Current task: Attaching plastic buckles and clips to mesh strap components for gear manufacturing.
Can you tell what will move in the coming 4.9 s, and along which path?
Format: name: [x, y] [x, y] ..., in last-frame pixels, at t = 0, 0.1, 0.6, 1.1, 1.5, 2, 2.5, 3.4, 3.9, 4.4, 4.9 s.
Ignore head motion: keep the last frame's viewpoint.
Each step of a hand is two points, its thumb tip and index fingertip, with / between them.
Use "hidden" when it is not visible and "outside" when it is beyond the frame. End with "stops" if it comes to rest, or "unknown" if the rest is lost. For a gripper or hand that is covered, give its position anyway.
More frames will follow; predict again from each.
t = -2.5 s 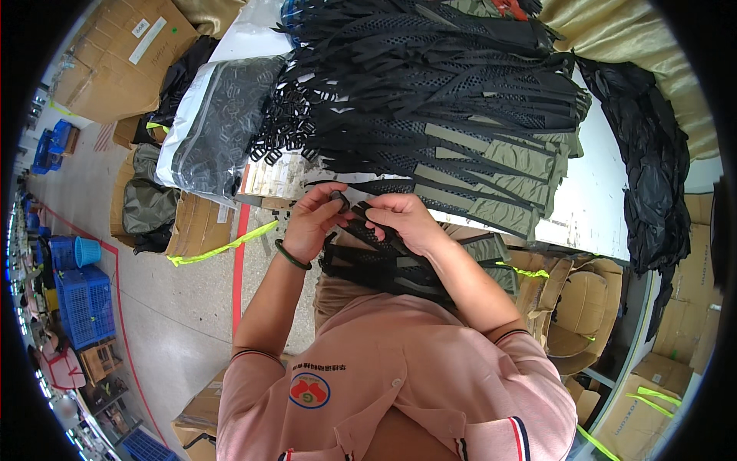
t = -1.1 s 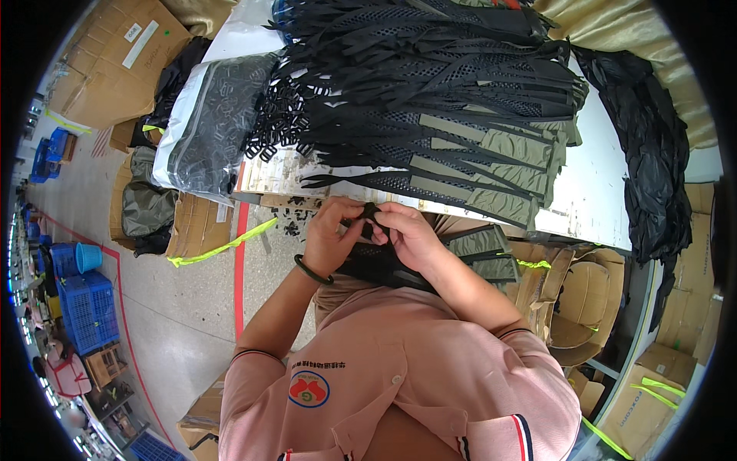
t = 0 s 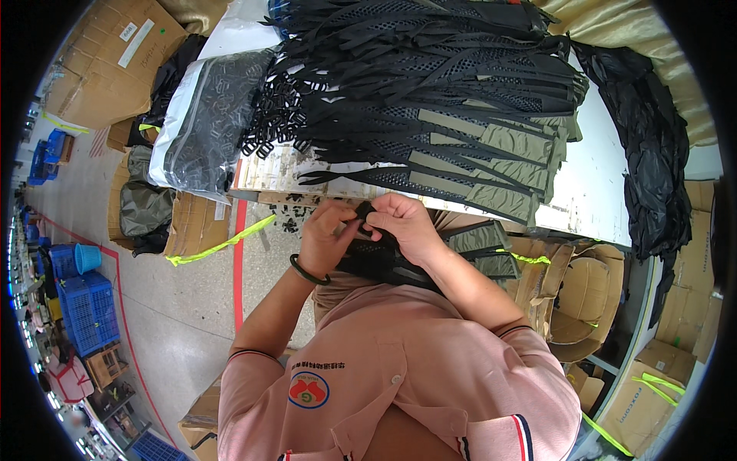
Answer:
black and olive mesh strap: [451, 241] [454, 241] [448, 241] [452, 241] [453, 242] [455, 240] [399, 237] hidden hidden hidden hidden
black and olive mesh strap: [432, 184] [432, 184] [432, 184] [432, 184] [432, 184] [432, 184] [439, 210] [430, 246] [426, 245] [431, 241] [443, 242]
black plastic buckle: [363, 211] [362, 212] [361, 216] [368, 218] [373, 225] hidden hidden hidden hidden hidden hidden
black plastic buckle: hidden hidden hidden hidden hidden hidden hidden hidden hidden [289, 148] [343, 211]
left hand: [354, 222]/[351, 216] [352, 223]/[353, 217] [350, 212]/[356, 213] [358, 217]/[357, 217] [379, 241]/[371, 223] [357, 256]/[354, 241] [328, 192]/[329, 183] [334, 214]/[336, 207] [307, 156]/[297, 144] [298, 154]/[286, 148] [333, 199]/[341, 200]
right hand: [372, 217]/[369, 215] [374, 215]/[368, 208] [371, 231]/[368, 227] [369, 230]/[378, 218] [376, 224]/[383, 215] [373, 219]/[372, 217] [398, 197]/[409, 186] [349, 224]/[347, 229] [338, 222]/[333, 221] [337, 218]/[334, 217] [355, 217]/[351, 217]

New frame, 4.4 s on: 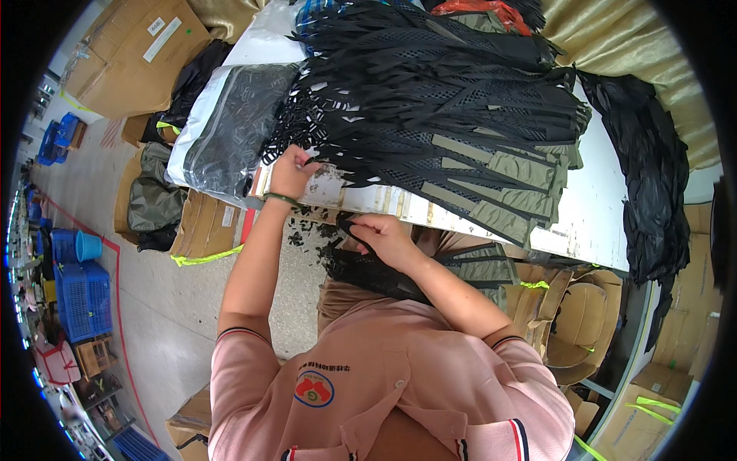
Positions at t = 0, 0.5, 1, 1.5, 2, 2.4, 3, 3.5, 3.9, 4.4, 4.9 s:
black and olive mesh strap: [440, 257] [451, 259] [459, 260] [451, 259] [450, 259] [455, 258] [455, 259] [458, 257] [412, 254] [412, 254] hidden
black and olive mesh strap: [444, 196] [444, 196] [444, 196] [444, 196] [444, 196] [444, 196] [444, 196] [444, 196] [450, 195] [453, 211] [440, 261]
black plastic buckle: [309, 160] [358, 224] [364, 229] [367, 231] [370, 223] [378, 230] [383, 235] hidden hidden hidden hidden
left hand: [317, 167]/[306, 160] [350, 211]/[357, 214] [359, 214]/[368, 218] [364, 219]/[366, 220] [364, 215]/[366, 219] [374, 225]/[369, 225] [386, 248]/[378, 237] [379, 265]/[375, 244] [369, 237]/[366, 223] [372, 189]/[379, 180] [352, 228]/[353, 221]
right hand: [352, 230]/[349, 230] [370, 230]/[366, 230] [373, 237]/[368, 235] [376, 241]/[378, 238] [379, 235]/[378, 230] [381, 240]/[385, 232] [391, 232]/[396, 226] [385, 231]/[384, 233] [430, 188]/[432, 176] [437, 204]/[442, 196] [409, 258]/[416, 230]

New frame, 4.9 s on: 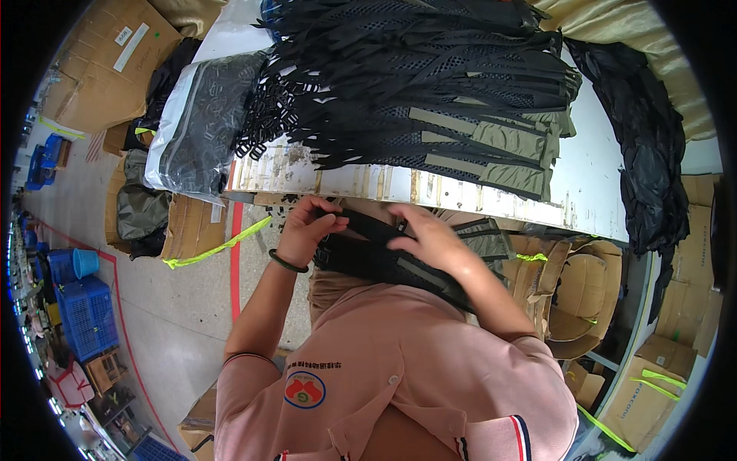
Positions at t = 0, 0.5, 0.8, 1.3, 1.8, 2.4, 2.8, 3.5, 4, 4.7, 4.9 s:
black and olive mesh strap: [426, 242] [426, 241] [432, 236] [443, 233] [440, 236] [441, 236] [438, 235] [440, 236] [446, 235] [391, 231] [391, 231]
black and olive mesh strap: [443, 165] [443, 165] [443, 165] [443, 165] [443, 165] [443, 165] [443, 165] [443, 165] [443, 165] [439, 190] [439, 197]
black plastic buckle: hidden [259, 149] [285, 167] [344, 207] [352, 208] [349, 215] [356, 216] [367, 221] hidden hidden hidden
left hand: [332, 214]/[332, 208] [269, 155]/[254, 148] [267, 155]/[260, 153] [340, 210]/[343, 197] [345, 222]/[346, 209] [339, 215]/[341, 203] [354, 209]/[355, 211] [370, 239]/[366, 221] [348, 243]/[345, 235] [322, 207]/[314, 187] [334, 196]/[334, 184]
right hand: [395, 241]/[399, 211] [338, 217]/[332, 208] [335, 206]/[334, 202] [352, 211]/[350, 218] [359, 211]/[354, 217] [358, 224]/[352, 209] [366, 226]/[363, 223] [368, 221]/[372, 214] [365, 210]/[366, 208] [366, 190]/[367, 183] [360, 196]/[359, 187]

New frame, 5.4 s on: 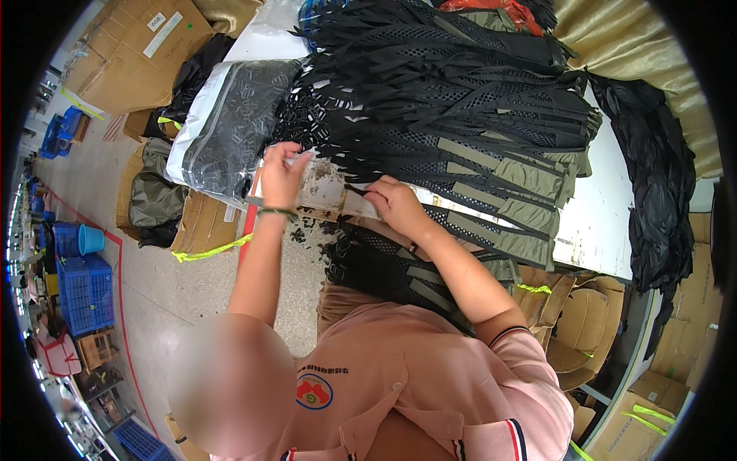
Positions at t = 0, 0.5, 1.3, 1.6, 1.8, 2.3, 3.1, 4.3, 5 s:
black and olive mesh strap: [463, 225] [461, 224] [467, 253] [467, 263] [467, 264] [467, 264] [469, 265] [467, 264] [463, 265]
black plastic buckle: hidden [275, 156] [360, 208] [367, 216] [368, 220] [375, 219] [374, 228] stops
left hand: [310, 158]/[297, 151] [283, 158]/[281, 148] [360, 212]/[355, 202] [366, 222]/[364, 209] [365, 225]/[365, 212] [368, 228]/[365, 216] [365, 236]/[366, 223] [373, 245]/[370, 230] [368, 238]/[368, 228]
right hand: [370, 199]/[368, 192] [366, 191]/[362, 183] [376, 225]/[371, 227] [384, 224]/[377, 226] [385, 227]/[377, 230] [391, 226]/[384, 230] [386, 233]/[381, 242] [384, 237]/[381, 238] [384, 234]/[377, 233]

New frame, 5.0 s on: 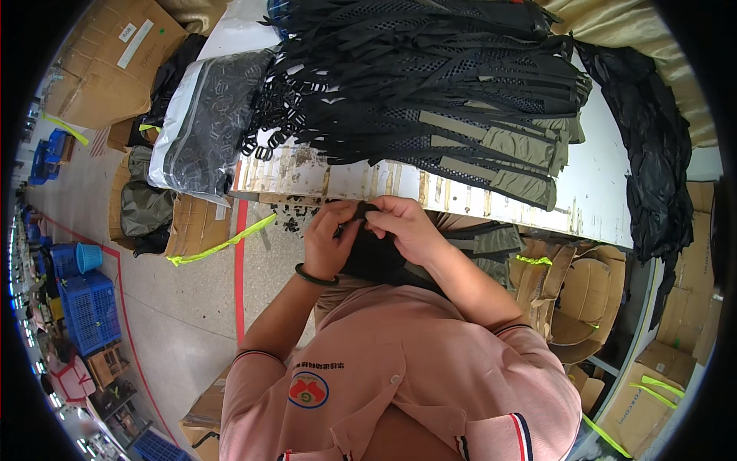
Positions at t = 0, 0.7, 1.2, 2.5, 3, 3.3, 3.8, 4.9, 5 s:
black and olive mesh strap: [456, 242] [452, 242] [455, 241] [451, 234] [455, 232] [456, 232] [461, 234] [389, 219] [389, 219]
black and olive mesh strap: [461, 167] [461, 167] [461, 167] [461, 167] [461, 167] [461, 167] [461, 167] [466, 183] [468, 194]
black plastic buckle: [362, 210] [364, 209] [359, 210] [371, 215] [379, 230] hidden hidden hidden hidden
left hand: [356, 220]/[355, 210] [354, 222]/[355, 213] [350, 220]/[349, 214] [361, 212]/[361, 213] [384, 242]/[381, 225] [380, 241]/[383, 230] [383, 244]/[383, 232] [351, 188]/[355, 166] [353, 191]/[358, 171]
right hand: [371, 215]/[364, 214] [367, 219]/[363, 217] [370, 215]/[367, 206] [371, 226]/[381, 215] [386, 209]/[378, 212] [383, 217]/[382, 215] [393, 212]/[397, 208] [394, 176]/[399, 168] [400, 184]/[403, 176]

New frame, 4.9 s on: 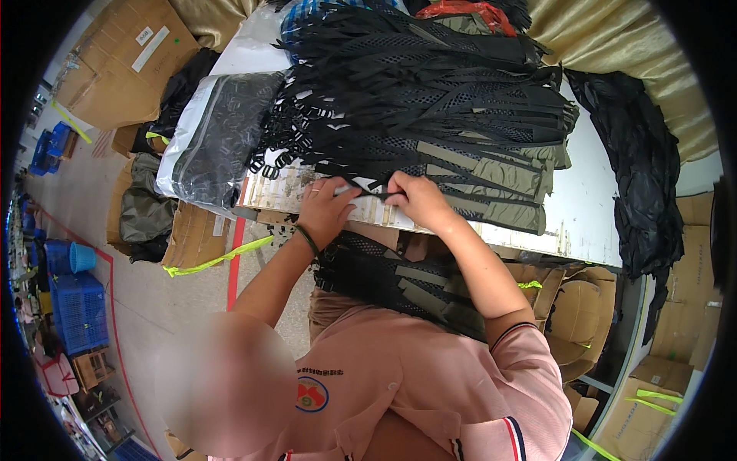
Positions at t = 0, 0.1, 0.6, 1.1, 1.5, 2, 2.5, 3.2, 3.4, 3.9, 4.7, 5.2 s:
black and olive mesh strap: [458, 207] [460, 218] [459, 222] [460, 222] [460, 224] [459, 231] [463, 230] [463, 230] [464, 230] [460, 231] [458, 239] [461, 242]
black plastic buckle: hidden hidden hidden [272, 170] [269, 173] [346, 206] [359, 211] [362, 217] [362, 214] [373, 212] [377, 219] [379, 222]
left hand: [351, 210]/[355, 189] [353, 213]/[358, 194] [359, 218]/[359, 212] [347, 207]/[349, 199] [279, 177]/[271, 167] [336, 204]/[341, 205] [350, 207]/[357, 208] [356, 207]/[358, 211] [357, 203]/[359, 207] [368, 207]/[365, 209] [383, 235]/[376, 213] [379, 236]/[378, 226]
right hand: [392, 200]/[397, 193] [397, 208]/[400, 200] [381, 212]/[375, 197] [360, 210]/[356, 202] [357, 207]/[354, 202] [367, 210]/[365, 209] [373, 215]/[369, 215] [374, 223]/[370, 214] [374, 222]/[368, 214] [376, 222]/[382, 210] [384, 218]/[398, 213] [385, 212]/[383, 217]

